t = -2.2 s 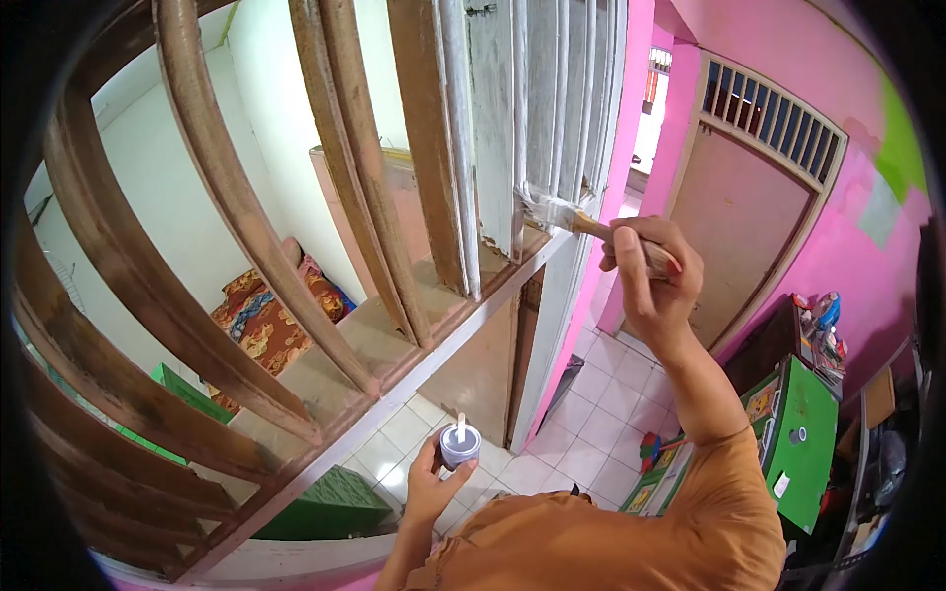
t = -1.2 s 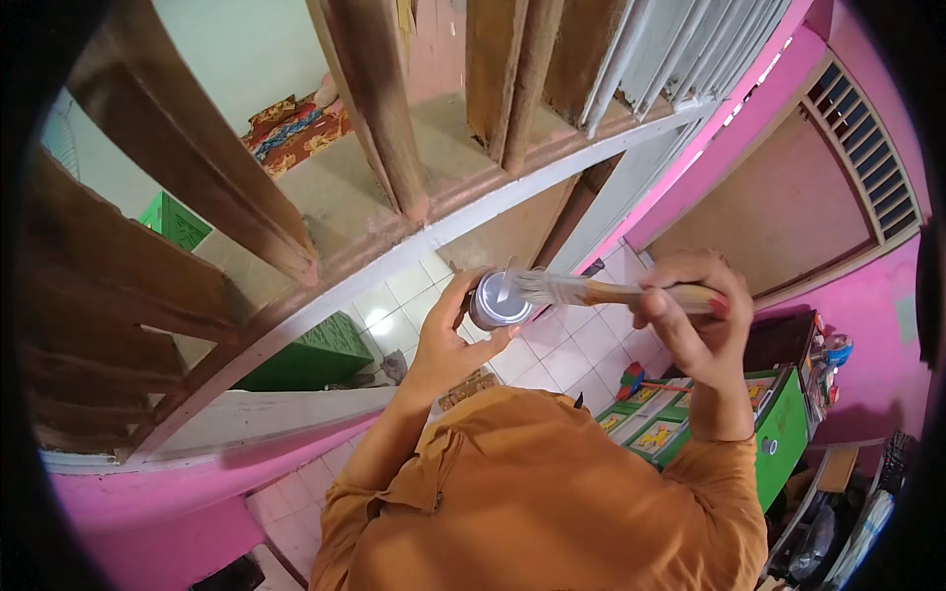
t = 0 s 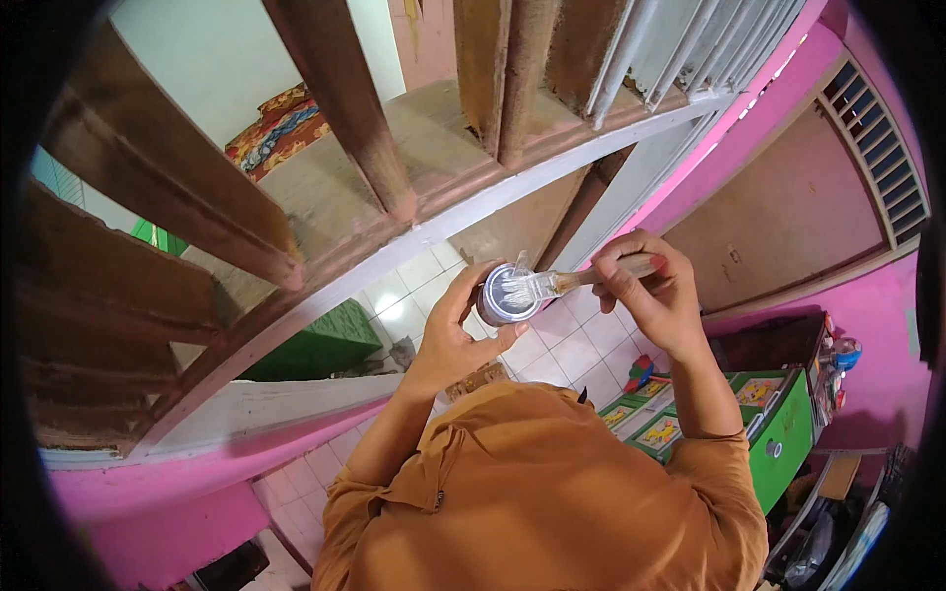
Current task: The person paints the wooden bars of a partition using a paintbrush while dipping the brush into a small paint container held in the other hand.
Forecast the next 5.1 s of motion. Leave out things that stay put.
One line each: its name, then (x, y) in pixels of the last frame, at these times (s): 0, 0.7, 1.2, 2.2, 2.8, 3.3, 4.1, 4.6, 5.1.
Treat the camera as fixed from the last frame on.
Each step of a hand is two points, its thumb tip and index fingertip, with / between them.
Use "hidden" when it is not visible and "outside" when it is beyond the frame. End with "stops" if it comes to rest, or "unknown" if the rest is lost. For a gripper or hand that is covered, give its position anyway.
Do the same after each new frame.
wooden-handled paintbrush: (578, 278) (595, 263) (602, 258) (800, 2) hidden hidden hidden hidden hidden
small paint can with stir stick: (508, 295) (508, 286) (522, 268) (496, 297) (487, 313) (479, 316) (479, 319) (470, 319) (477, 321)
left hand: (522, 330)/(504, 264) (522, 322)/(501, 253) (538, 305)/(517, 231) (513, 333)/(493, 270) (502, 347)/(485, 287) (494, 348)/(476, 291) stops
right hand: (609, 261)/(605, 261) (628, 258)/(624, 257) (638, 245)/(626, 253) unknown

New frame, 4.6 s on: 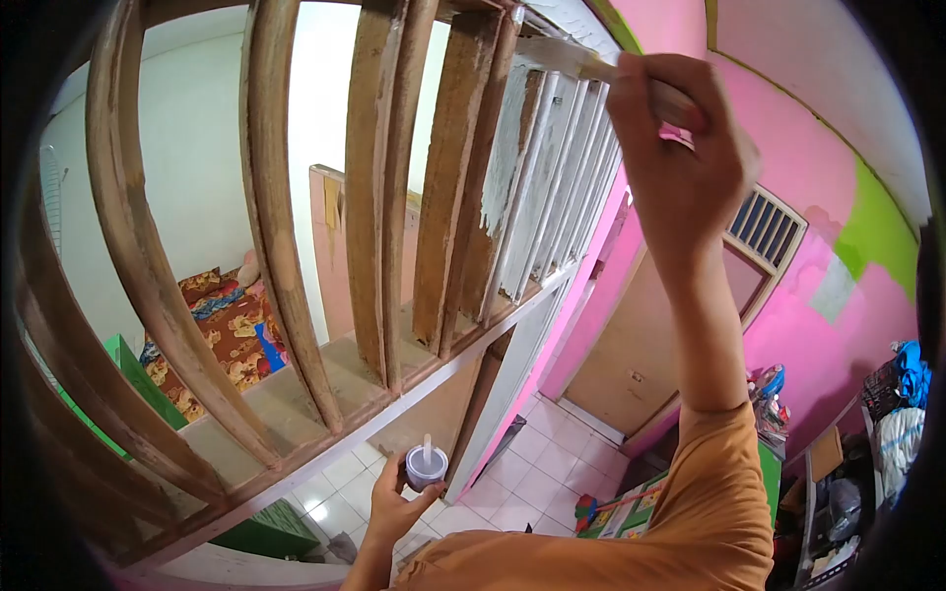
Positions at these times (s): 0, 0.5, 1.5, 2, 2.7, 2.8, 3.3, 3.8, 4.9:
wooden-handled paintbrush: (609, 74) (611, 78) (572, 168) (549, 197) (490, 272) (499, 224) (497, 268) (495, 303) (491, 327)
right hand: (617, 66)/(640, 77) (641, 76)/(649, 73) (579, 161)/(598, 169) (562, 199)/(577, 206) (504, 292)/(504, 292) (517, 246)/(520, 241) (515, 305)/(522, 293) (515, 337)/(510, 324) (512, 351)/(510, 337)

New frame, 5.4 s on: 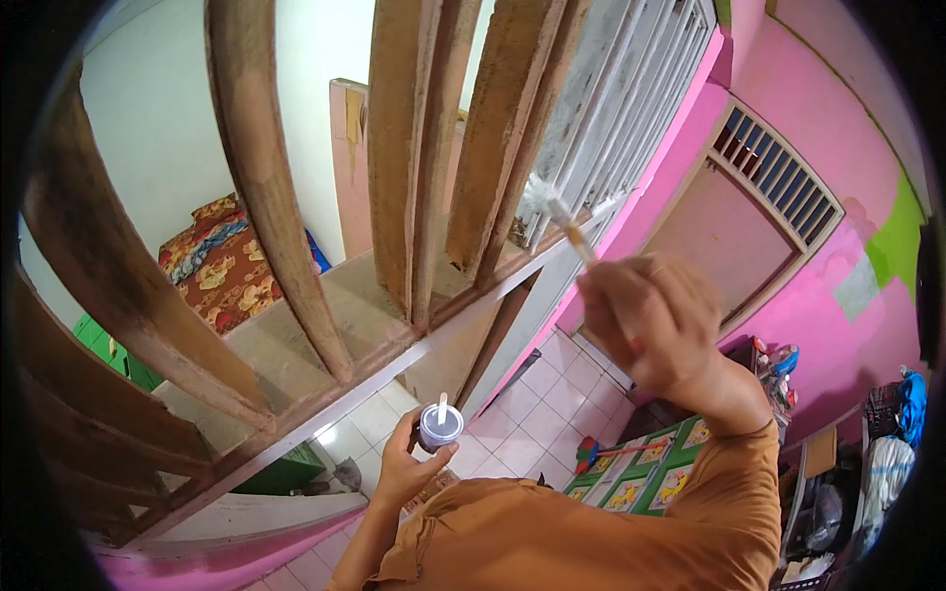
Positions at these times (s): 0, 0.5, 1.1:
wooden-handled paintbrush: (579, 244) (551, 228) (535, 256)
right hand: (591, 290)/(601, 265) (567, 285)/(564, 255) (548, 285)/(553, 276)

